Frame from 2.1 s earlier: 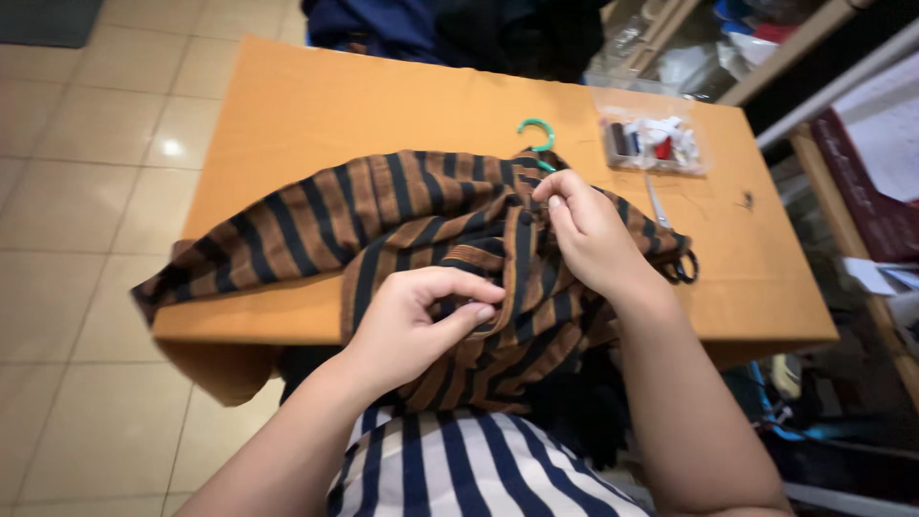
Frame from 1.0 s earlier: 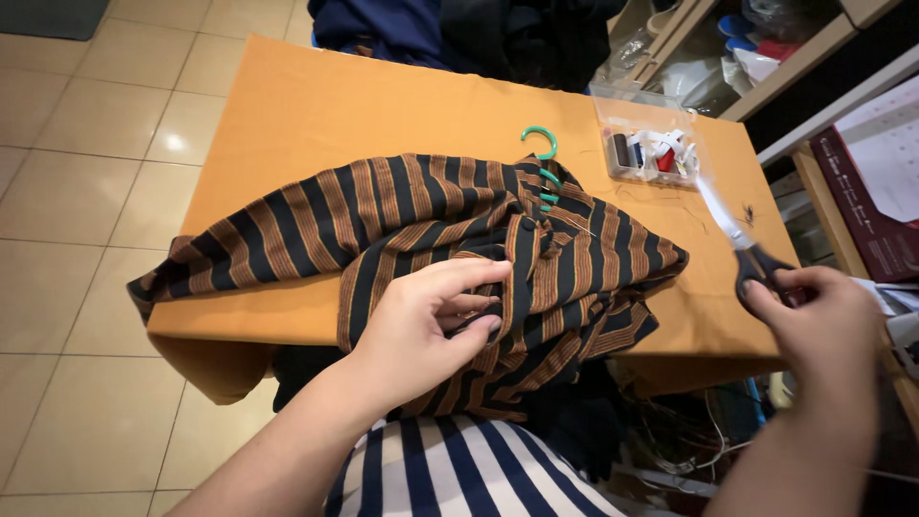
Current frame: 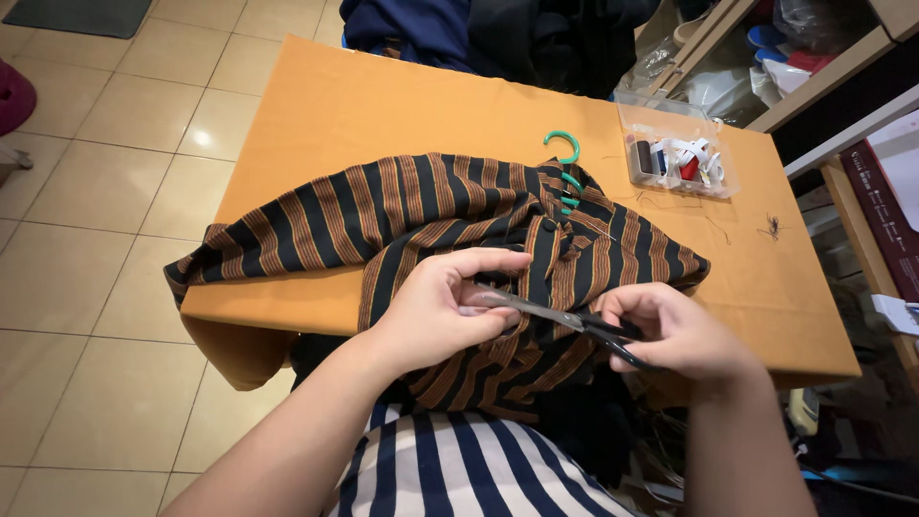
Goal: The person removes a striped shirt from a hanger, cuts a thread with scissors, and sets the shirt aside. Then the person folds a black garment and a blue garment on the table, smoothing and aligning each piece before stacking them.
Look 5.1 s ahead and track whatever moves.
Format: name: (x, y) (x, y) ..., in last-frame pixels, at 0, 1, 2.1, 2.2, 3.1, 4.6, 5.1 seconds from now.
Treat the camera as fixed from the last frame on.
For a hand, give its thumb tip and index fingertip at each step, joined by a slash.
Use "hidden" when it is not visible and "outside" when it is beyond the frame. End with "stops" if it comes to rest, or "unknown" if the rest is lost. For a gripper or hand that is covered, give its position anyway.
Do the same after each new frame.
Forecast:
brown and black striped shirt: (495, 247) (478, 274) stops
black-handled scissors: (582, 325) (667, 237) (678, 254) stops
needle with dark thread: hidden hidden (514, 59) (505, 72) (538, 53) (533, 66) (535, 44)
left hand: (509, 318)/(529, 259) outside outside outside (532, 54)/(531, 53) (533, 66)/(527, 71) (528, 34)/(529, 54)
right hand: (616, 362)/(617, 339) (681, 259)/(690, 253) (535, 32)/(523, 41) (526, 84)/(515, 84) (555, 39)/(554, 28) (540, 58)/(537, 60) (550, 39)/(557, 24)

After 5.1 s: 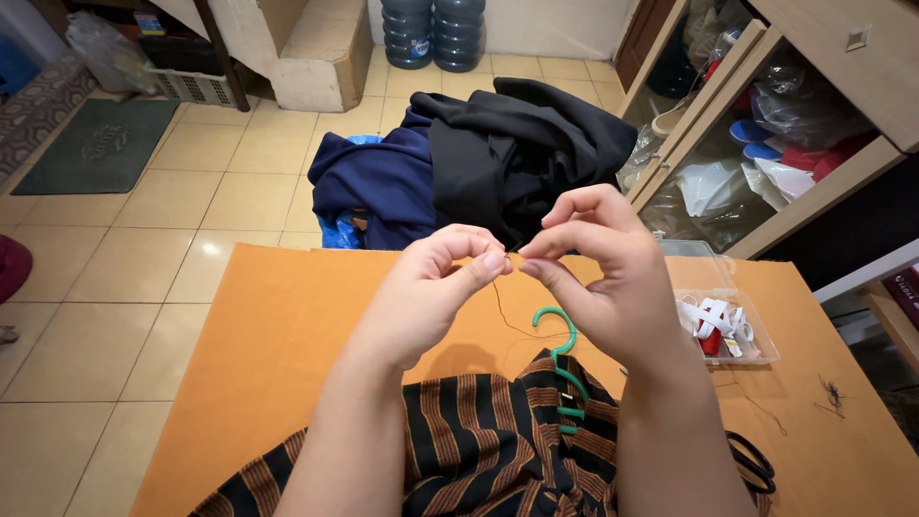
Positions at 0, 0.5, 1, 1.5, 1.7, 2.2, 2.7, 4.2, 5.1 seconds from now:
needle with dark thread: (508, 270) (509, 267) (509, 277) (517, 275) (521, 276) (529, 290) (514, 264) (418, 186) (421, 184)
left hand: (498, 257)/(504, 271) (501, 263)/(496, 272) (508, 273)/(495, 279) (508, 278)/(500, 275) (510, 273)/(506, 257) (532, 295)/(530, 277) (512, 246)/(507, 240) (398, 188)/(413, 186) (410, 189)/(429, 188)
right hand: (526, 267)/(531, 252) (528, 275)/(520, 258) (519, 283)/(521, 268) (533, 282)/(539, 276) (536, 281)/(533, 282) (541, 277)/(537, 281) (529, 267)/(514, 251) (552, 261)/(538, 260) (460, 330)/(451, 316)

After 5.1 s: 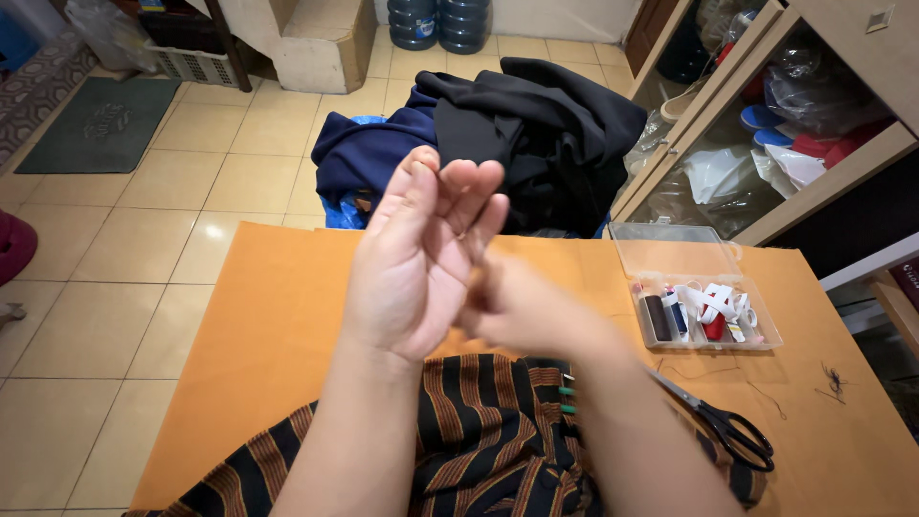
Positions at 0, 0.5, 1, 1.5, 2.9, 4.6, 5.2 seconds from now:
brown and black striped shirt: (491, 442) (491, 442) (491, 442) (491, 442) (479, 489) (434, 351) (409, 450)
green plastic hanger: (566, 379) (566, 379) (566, 379) (566, 379) (554, 362) (387, 251) outside
needle with dark thread: (422, 164) (229, 135) (656, 245) (595, 317) stops
left hand: (411, 169)/(431, 168) (236, 167)/(244, 186) (606, 290)/(606, 295) (580, 323)/(547, 321) (462, 422)/(438, 387) (396, 469)/(399, 367) (461, 420)/(454, 321)
right hand: (459, 316)/(450, 302) (623, 252)/(620, 257) (752, 204)/(733, 204) (694, 298)/(691, 290) (627, 427)/(635, 412) (612, 137)/(612, 91) (453, 464)/(443, 421)

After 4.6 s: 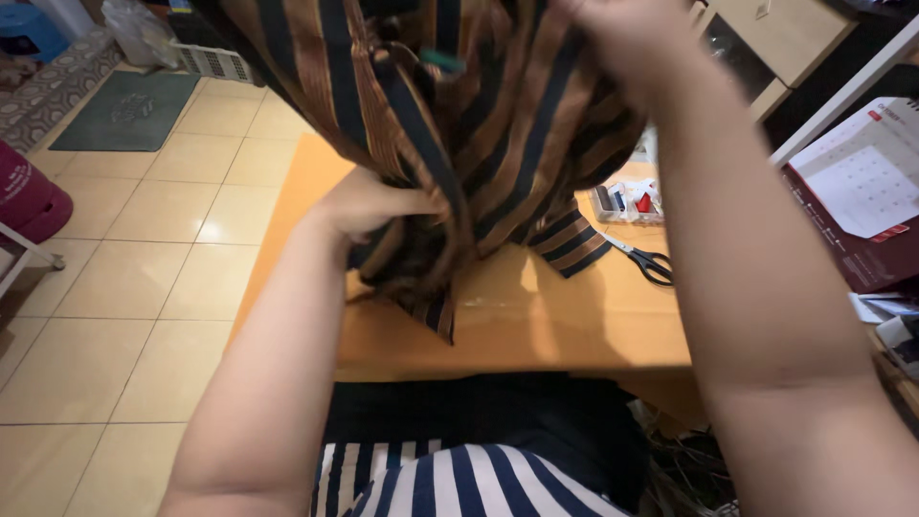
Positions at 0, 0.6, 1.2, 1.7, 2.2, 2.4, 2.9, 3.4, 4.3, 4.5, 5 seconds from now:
brown and black striped shirt: (459, 136) (440, 209) (402, 121) (439, 8) (501, 59) (511, 57) (514, 74) stops
green plastic hanger: (441, 59) (313, 222) (293, 133) outside (445, 43) (460, 26) hidden hidden hidden hidden hidden
black garment: (481, 412) (481, 412) (481, 412) (481, 412) (481, 412) (481, 412) (481, 412) (492, 414) (512, 300) (482, 284) (458, 331)
left hand: (437, 194)/(435, 162) (478, 143)/(471, 127) (357, 148)/(391, 138) (435, 48)/(445, 70) (465, 112)/(461, 107) (465, 119)/(466, 119) (454, 264)/(473, 270) (441, 437)/(458, 371) (427, 222)/(427, 197) (338, 155)/(360, 153) (326, 228)/(282, 183)
right hand: (558, 4)/outside (464, 243)/(457, 226) (423, 157)/(469, 100) (479, 72)/(470, 56) (507, 102)/(490, 100) (508, 113)/(492, 114) (573, 257)/(535, 262) (542, 454)/(541, 375) (588, 297)/(588, 258) (617, 304)/(601, 279) (565, 357)/(569, 351)

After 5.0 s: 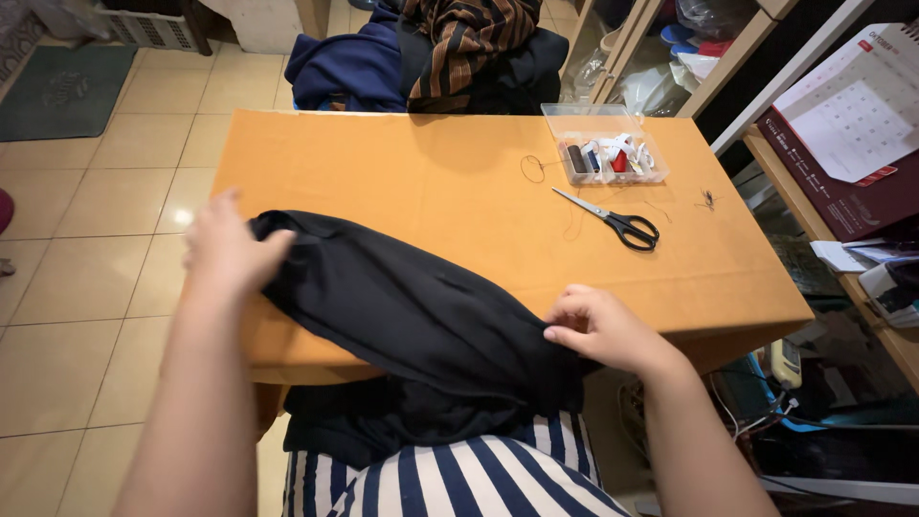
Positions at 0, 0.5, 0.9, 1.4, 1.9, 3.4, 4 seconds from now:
black garment: (438, 323) (441, 337) (448, 338) (449, 336) (401, 322) (449, 299) (441, 282)
left hand: (288, 230)/(232, 187) (474, 300)/(465, 292) (469, 258)/(468, 262) (448, 278)/(447, 278) (278, 140)/(300, 156) (474, 247)/(469, 237) (435, 178)/(430, 178)
right hand: (548, 338)/(552, 331) (560, 290)/(555, 281) (500, 309)/(494, 286) (524, 260)/(514, 272) (561, 367)/(542, 346) (571, 294)/(575, 295) (579, 343)/(594, 303)

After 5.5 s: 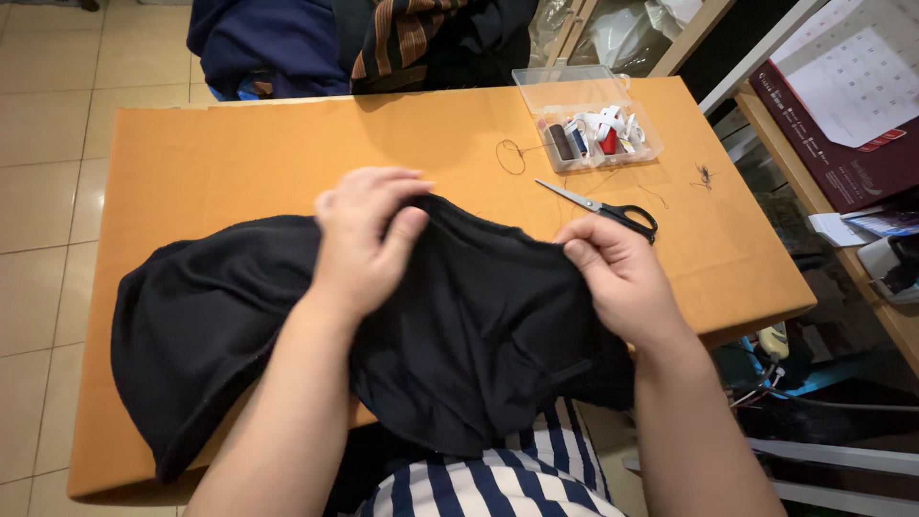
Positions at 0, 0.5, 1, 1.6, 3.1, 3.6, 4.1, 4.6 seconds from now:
black garment: (409, 323) (413, 331) (409, 329) (404, 312) (422, 315) (439, 315) (496, 263) (496, 265)
left hand: (418, 215)/(420, 193) (476, 251)/(476, 254) (451, 261)/(436, 248) (412, 228)/(411, 232) (291, 321)/(276, 297) (239, 374)/(229, 329) (83, 269)/(97, 244) (327, 307)/(321, 288)
right hand: (567, 245)/(561, 249) (560, 237)/(552, 242) (562, 252)/(562, 249) (514, 247)/(506, 225) (506, 220)/(511, 211) (449, 392)/(441, 376) (632, 187)/(619, 183) (532, 234)/(511, 209)

